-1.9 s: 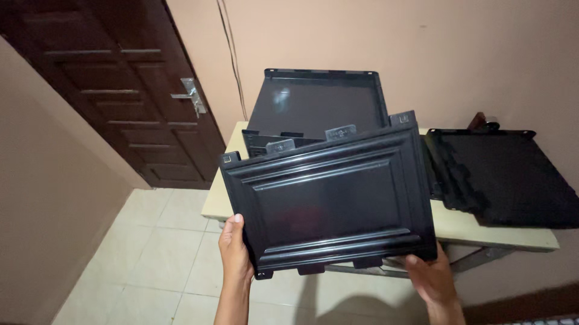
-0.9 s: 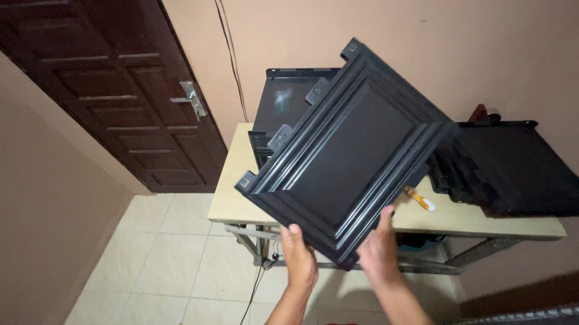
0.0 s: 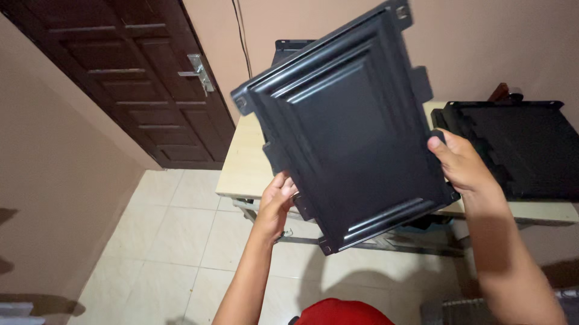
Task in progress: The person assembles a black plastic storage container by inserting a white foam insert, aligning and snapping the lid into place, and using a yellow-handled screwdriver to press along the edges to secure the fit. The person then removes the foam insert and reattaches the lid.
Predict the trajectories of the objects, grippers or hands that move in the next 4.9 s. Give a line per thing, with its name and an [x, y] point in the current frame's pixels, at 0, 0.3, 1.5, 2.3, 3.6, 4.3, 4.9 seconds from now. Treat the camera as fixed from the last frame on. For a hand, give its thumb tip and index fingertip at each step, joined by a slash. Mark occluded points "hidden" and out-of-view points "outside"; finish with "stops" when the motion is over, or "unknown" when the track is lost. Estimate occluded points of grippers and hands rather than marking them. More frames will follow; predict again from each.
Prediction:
black plastic panel with tabs: [346, 135] [344, 141] [355, 131] [351, 139] [341, 200] [335, 195] [336, 173]
left hand: [288, 186]/[295, 171] [302, 183]/[307, 174] [245, 176]/[260, 166] [254, 166]/[258, 157] [247, 171]/[259, 154] [261, 170]/[252, 149] [329, 195]/[295, 168]
right hand: [432, 137]/[418, 142] [425, 133]/[426, 135] [430, 163]/[419, 153] [427, 168]/[418, 159] [448, 174]/[430, 155] [413, 180]/[426, 154] [409, 174]/[423, 145]

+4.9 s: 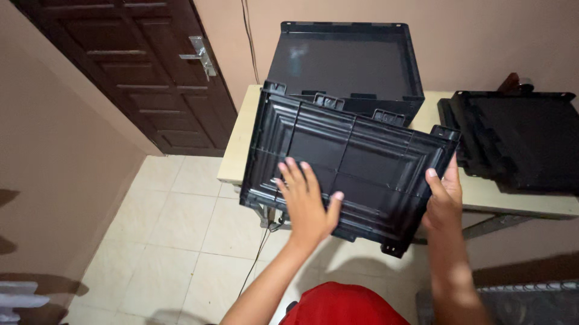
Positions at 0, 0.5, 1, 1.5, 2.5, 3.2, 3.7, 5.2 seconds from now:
black plastic panel with tabs: [346, 169] [353, 135] [360, 128] [369, 136] [356, 110] [360, 109] [362, 157] [423, 239]
left hand: [339, 193]/[302, 164] [357, 227]/[340, 195] [308, 196]/[291, 178] [239, 160]/[248, 151] [356, 226]/[364, 222] [350, 215]/[357, 216] [228, 179]/[230, 166] [396, 169]/[387, 143]
right hand: [427, 171]/[443, 139] [439, 160]/[466, 129] [447, 161]/[480, 131] [455, 172]/[482, 137] [453, 152]/[488, 128] [447, 156]/[489, 132] [462, 181]/[484, 149] [475, 307]/[458, 298]

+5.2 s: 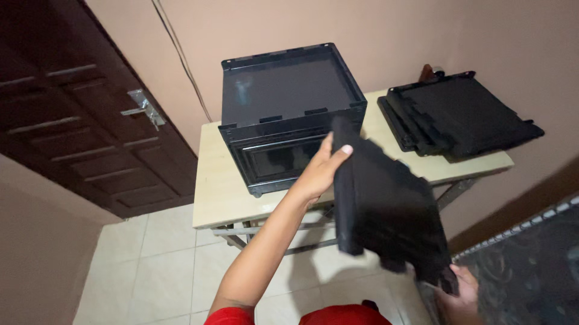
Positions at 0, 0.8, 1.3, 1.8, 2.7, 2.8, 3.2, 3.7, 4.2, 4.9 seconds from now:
black plastic panel with tabs: [391, 208] [372, 80] [279, 37] [265, 39] [266, 45] [267, 46] [269, 44] [271, 48] [270, 54] [275, 56]
left hand: [346, 147]/[335, 132] [256, 131]/[258, 104] [203, 115]/[203, 95] [201, 119]/[201, 101] [208, 124]/[204, 109] [209, 124]/[205, 108] [209, 123]/[205, 105] [208, 125]/[204, 105] [207, 126]/[201, 109] [210, 127]/[205, 119]
right hand: [455, 258]/[439, 255] [407, 157]/[425, 123] [362, 104]/[366, 47] [346, 97]/[354, 31] [344, 97]/[354, 35] [345, 96]/[353, 35] [346, 96]/[354, 35] [348, 97]/[355, 40] [345, 100]/[354, 46] [347, 103]/[345, 63]

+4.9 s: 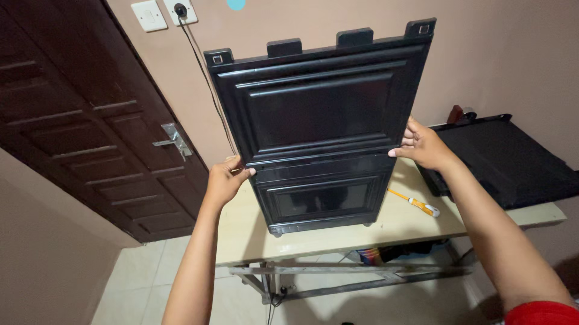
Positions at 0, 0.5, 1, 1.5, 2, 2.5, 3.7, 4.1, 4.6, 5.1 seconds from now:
right hand: [392, 154]/[390, 114] [393, 155]/[392, 115] [394, 143]/[389, 127] [393, 146]/[388, 133] [393, 147]/[390, 136] [393, 147]/[390, 136] stops

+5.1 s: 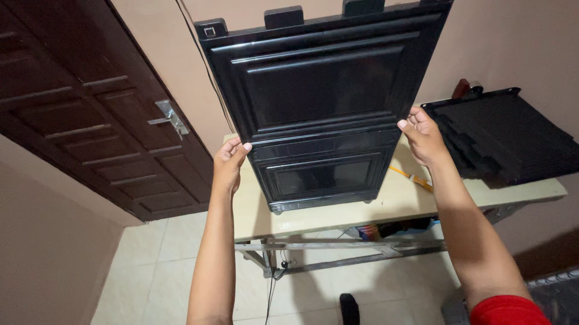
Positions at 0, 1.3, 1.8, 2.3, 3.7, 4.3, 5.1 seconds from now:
black plastic panel with tabs: [324, 81] [329, 78] [346, 78] [350, 79] [350, 78] [353, 78] [355, 75]
left hand: [248, 147]/[246, 138] [256, 146]/[245, 131] [342, 91]/[301, 34] [376, 68]/[362, 5] [375, 66]/[359, 11] [375, 62]/[361, 9] [376, 61]/[363, 9]
right hand: [400, 124]/[399, 109] [410, 140]/[414, 122] [425, 194]/[429, 179] [424, 187]/[419, 176] [415, 208]/[415, 193] [416, 203]/[410, 191] [424, 197]/[408, 188]

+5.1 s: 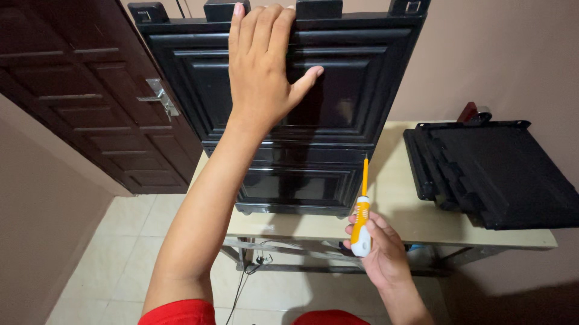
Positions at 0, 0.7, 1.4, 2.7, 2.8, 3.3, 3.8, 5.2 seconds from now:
black plastic panel with tabs: [285, 83] [283, 85] [285, 85] [280, 89] [287, 92] [302, 87] [302, 84] [294, 89]
yellow and white screwdriver: [363, 206] [360, 209] [396, 209] [362, 202] [344, 215] [242, 210] [213, 200] [207, 204]
left hand: [314, 70]/[288, 10] [316, 74]/[290, 13] [315, 75]/[291, 13] [272, 76]/[232, 15] [241, 63]/[187, 13] [208, 120]/[205, 104] [213, 142]/[213, 130] [209, 145]/[210, 133]
right hand: [369, 223]/[357, 211] [365, 226]/[358, 216] [383, 218]/[379, 211] [354, 210]/[349, 201] [342, 223]/[331, 217] [247, 218]/[243, 212] [224, 210]/[217, 203] [215, 211]/[214, 206]

